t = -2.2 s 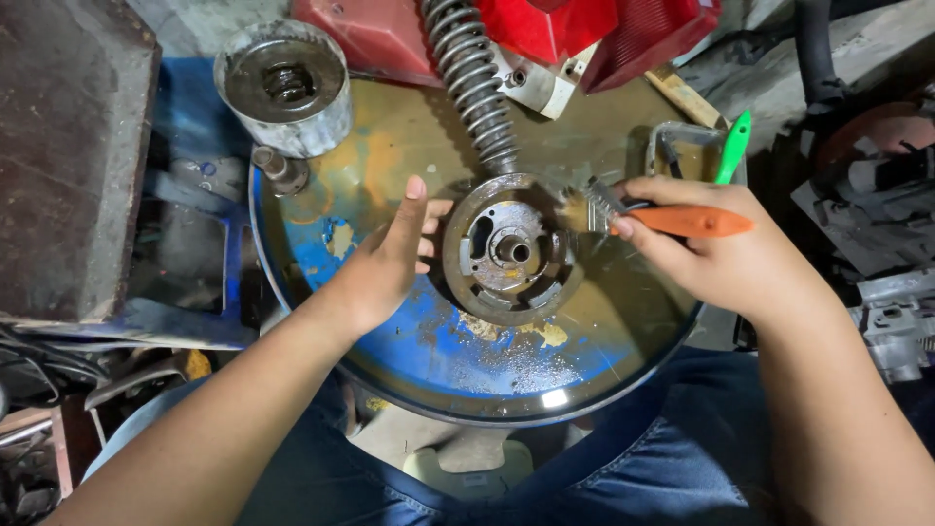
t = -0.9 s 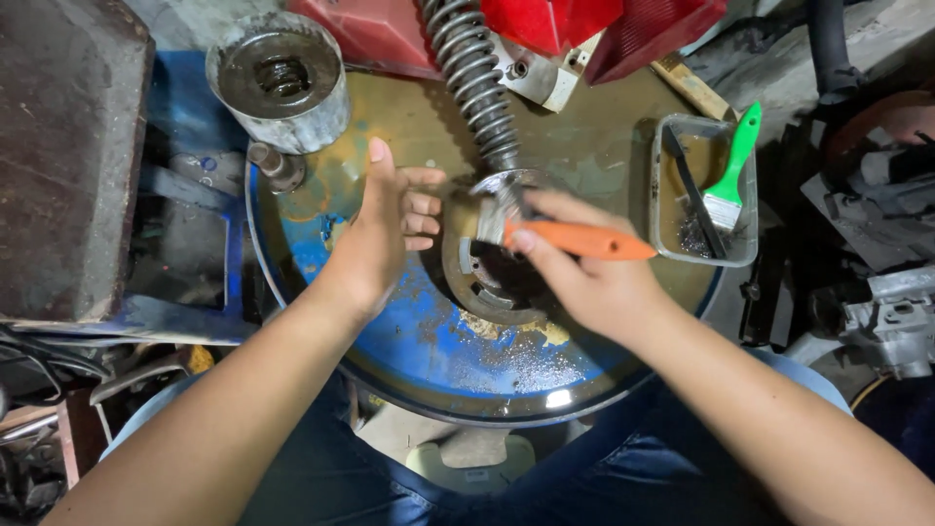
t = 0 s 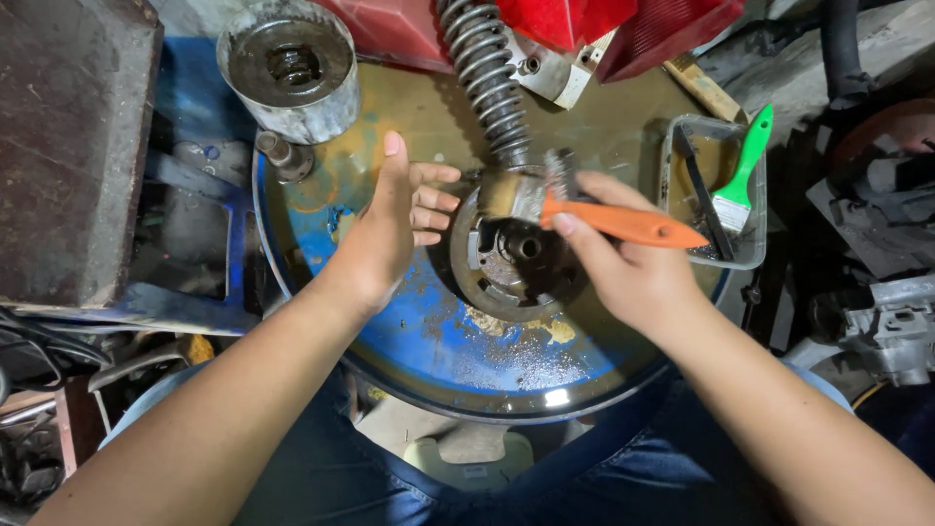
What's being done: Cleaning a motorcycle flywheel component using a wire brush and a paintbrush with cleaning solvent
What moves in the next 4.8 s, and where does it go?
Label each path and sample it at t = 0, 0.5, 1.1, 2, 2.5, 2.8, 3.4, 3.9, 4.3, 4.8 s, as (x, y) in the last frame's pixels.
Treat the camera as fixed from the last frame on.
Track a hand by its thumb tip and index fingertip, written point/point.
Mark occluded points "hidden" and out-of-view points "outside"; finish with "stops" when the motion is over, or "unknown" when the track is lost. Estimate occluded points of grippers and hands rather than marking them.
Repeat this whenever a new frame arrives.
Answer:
orange-handled paintbrush: (587, 216) (569, 295) (701, 222) (711, 225) (710, 235) (683, 242) (626, 292) (670, 262) (670, 245) (618, 283)
small gray-handled wire brush: (577, 186) (540, 290) (667, 216) (677, 211) (676, 229) (646, 237) (596, 297) (628, 254) (634, 242) (586, 288)
right hand: (563, 222)/(580, 182) (543, 316)/(538, 296) (672, 243)/(668, 236) (676, 237)/(674, 230) (674, 254)/(665, 235) (649, 266)/(632, 237) (603, 317)/(573, 297) (635, 275)/(617, 259) (639, 268)/(622, 232) (592, 302)/(571, 293)

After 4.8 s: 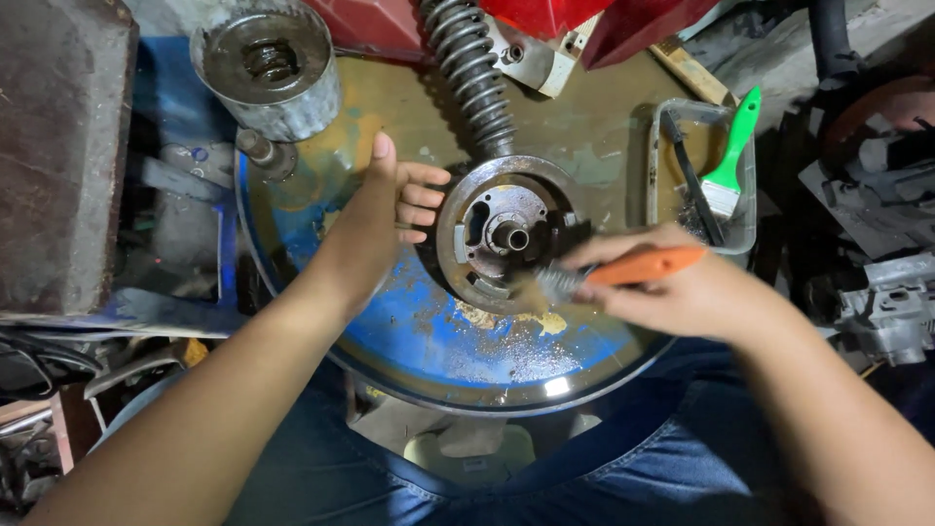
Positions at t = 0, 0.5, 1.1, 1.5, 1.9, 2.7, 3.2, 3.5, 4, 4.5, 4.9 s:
orange-handled paintbrush: (608, 273) (638, 246) (672, 212) (678, 199) (638, 233) (661, 207) (604, 254) (595, 283) (521, 354) (519, 405) (548, 281)
small gray-handled wire brush: (576, 279) (627, 232) (665, 201) (659, 188) (619, 222) (658, 194) (602, 248) (586, 293) (544, 352) (499, 415) (540, 271)
right hand: (582, 294)/(561, 285) (625, 258)/(612, 241) (657, 223)/(663, 195) (654, 210)/(657, 202) (608, 239)/(609, 232) (647, 213)/(655, 207) (601, 273)/(596, 234) (606, 306)/(583, 279) (544, 337)/(508, 324) (522, 383)/(495, 381) (551, 299)/(532, 290)

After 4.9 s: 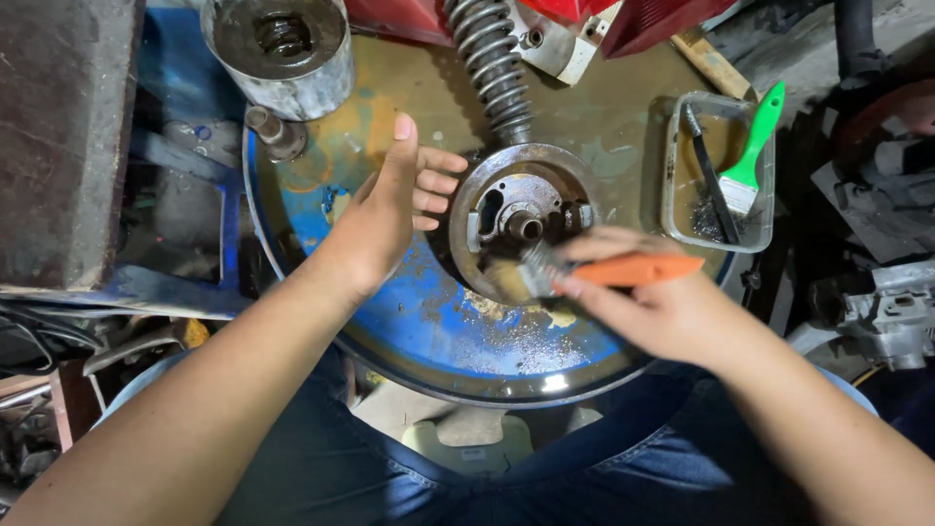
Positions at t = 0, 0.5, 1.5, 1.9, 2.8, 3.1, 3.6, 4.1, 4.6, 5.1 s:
orange-handled paintbrush: (590, 273) (640, 256) (800, 148) (754, 153) (689, 215) (705, 213) stops
small gray-handled wire brush: (555, 263) (613, 234) (773, 131) (741, 133) (697, 209) (703, 191) (628, 230) (568, 246) (557, 250) (556, 260)
left hand: (395, 122)/(466, 174) (399, 123)/(470, 173) (399, 124)/(467, 174) (402, 126)/(470, 173) (401, 125)/(468, 174) (403, 123)/(469, 173) (467, 166)/(467, 192) (472, 172)/(470, 183) stops
right hand: (566, 292)/(545, 282) (605, 262)/(601, 251) (767, 148)/(763, 143) (737, 158)/(744, 131) (671, 231)/(682, 192) (698, 203)/(698, 181) (629, 245)/(613, 218) (574, 256)/(580, 246) (559, 244)/(564, 238) (560, 245)/(559, 247)

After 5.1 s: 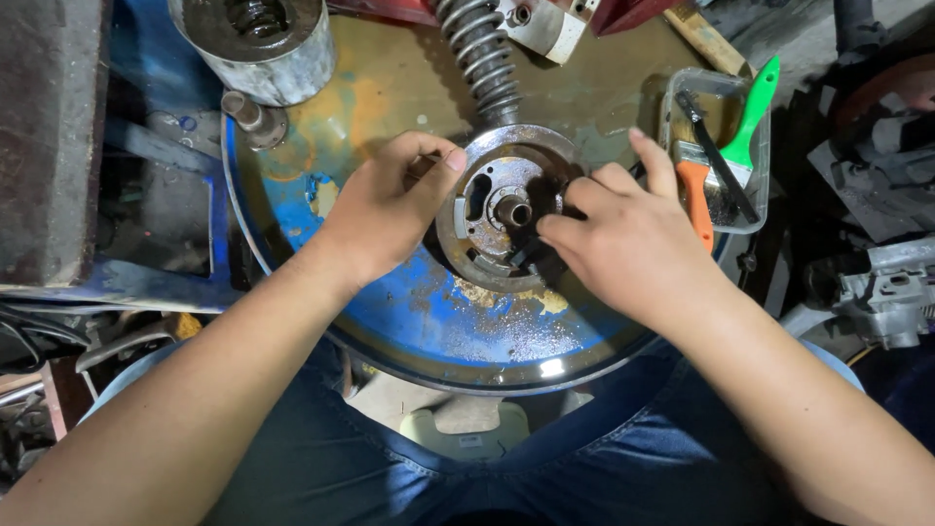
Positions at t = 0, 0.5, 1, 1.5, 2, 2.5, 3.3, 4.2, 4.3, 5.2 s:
small gray-handled wire brush: (548, 244) (586, 198) (567, 214) (577, 202) (580, 198) (568, 216) (581, 195) (570, 213) (579, 198) (564, 209)
right hand: (552, 228)/(551, 230) (569, 213)/(574, 222) (549, 228)/(550, 224) (562, 226)/(556, 219) (563, 218)/(565, 220) (549, 232)/(543, 230) (559, 209)/(558, 212) (549, 226)/(547, 226) (568, 210)/(562, 215) (558, 234)/(555, 223)

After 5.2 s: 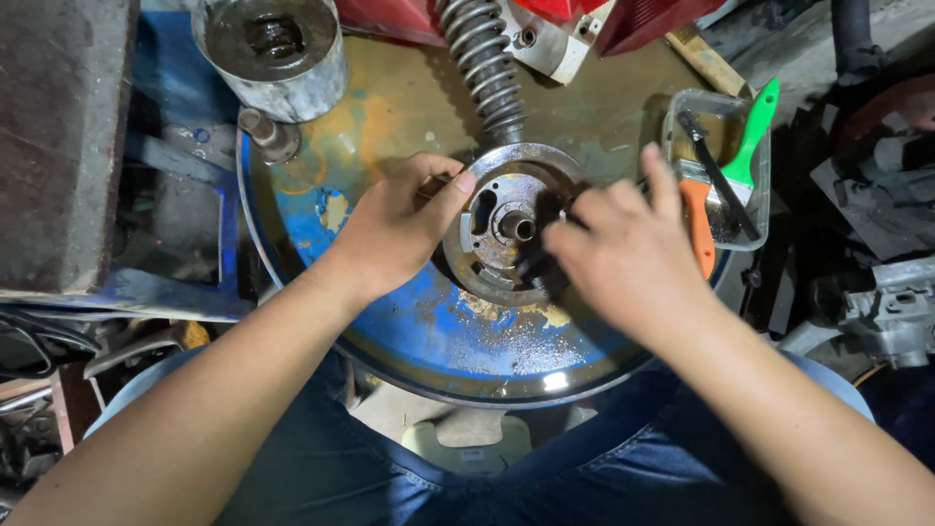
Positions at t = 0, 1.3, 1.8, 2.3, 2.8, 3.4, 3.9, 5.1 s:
right hand: (560, 248)/(558, 238) (563, 225)/(570, 221) (553, 249)/(549, 249) (558, 232)/(564, 224) (557, 249)/(556, 246) (559, 224)/(566, 223) (559, 239)/(555, 245) (551, 234)/(558, 223)

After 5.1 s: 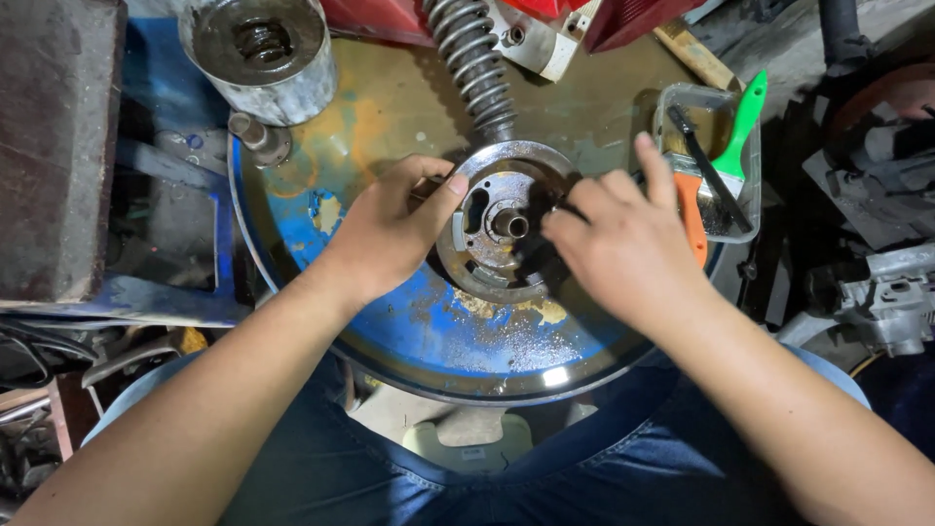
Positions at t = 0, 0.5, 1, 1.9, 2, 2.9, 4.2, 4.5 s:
small gray-handled wire brush: (567, 213) (567, 219) (555, 231) (572, 219) (586, 216) (600, 210) (600, 213) (624, 205)
right hand: (544, 231)/(551, 220) (550, 238)/(549, 231) (557, 241)/(548, 240) (579, 223)/(562, 226) (567, 239)/(554, 235) (547, 241)/(549, 251) (531, 244)/(552, 252) (543, 240)/(565, 250)

